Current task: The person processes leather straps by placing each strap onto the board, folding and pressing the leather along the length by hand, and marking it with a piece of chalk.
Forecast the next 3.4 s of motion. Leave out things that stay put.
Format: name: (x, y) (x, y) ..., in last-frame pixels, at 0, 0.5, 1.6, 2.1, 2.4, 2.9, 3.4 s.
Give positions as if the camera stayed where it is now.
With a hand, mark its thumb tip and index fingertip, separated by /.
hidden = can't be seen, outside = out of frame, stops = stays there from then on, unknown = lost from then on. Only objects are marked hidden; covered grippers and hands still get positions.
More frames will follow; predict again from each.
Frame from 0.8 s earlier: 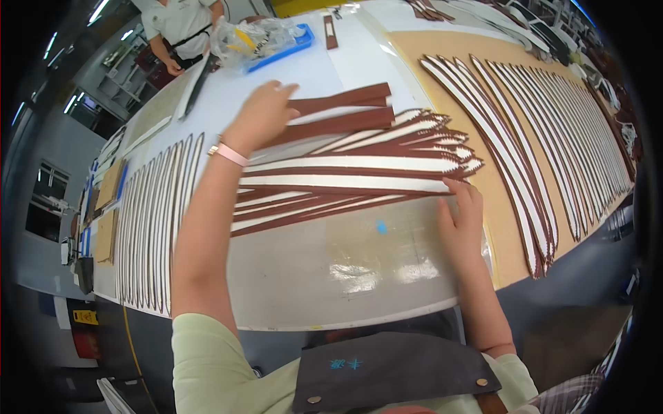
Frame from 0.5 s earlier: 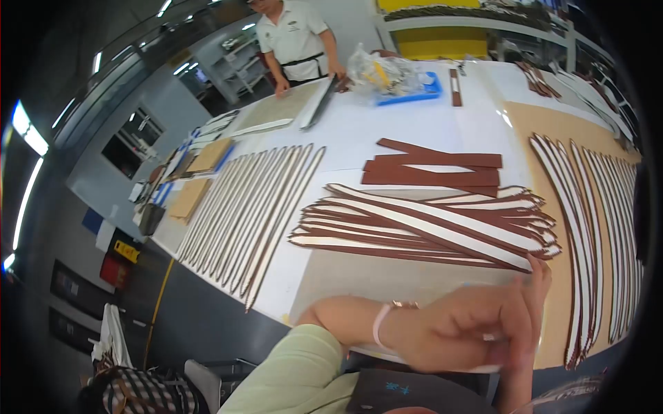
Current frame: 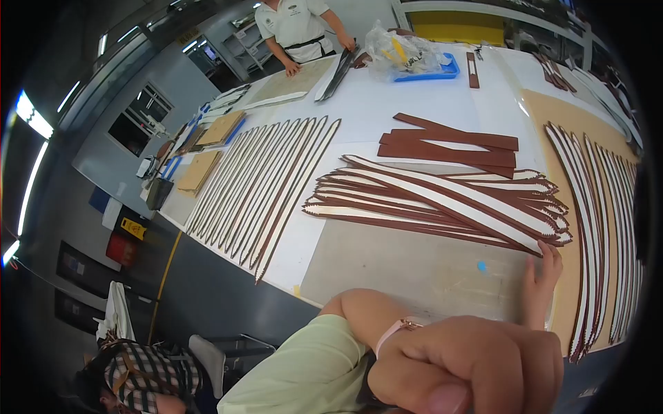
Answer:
left hand: (473, 395)/outside (486, 386)/outside outside/(175, 401) (166, 408)/(169, 397) (173, 410)/(178, 402) (132, 402)/(146, 408) (142, 401)/outside

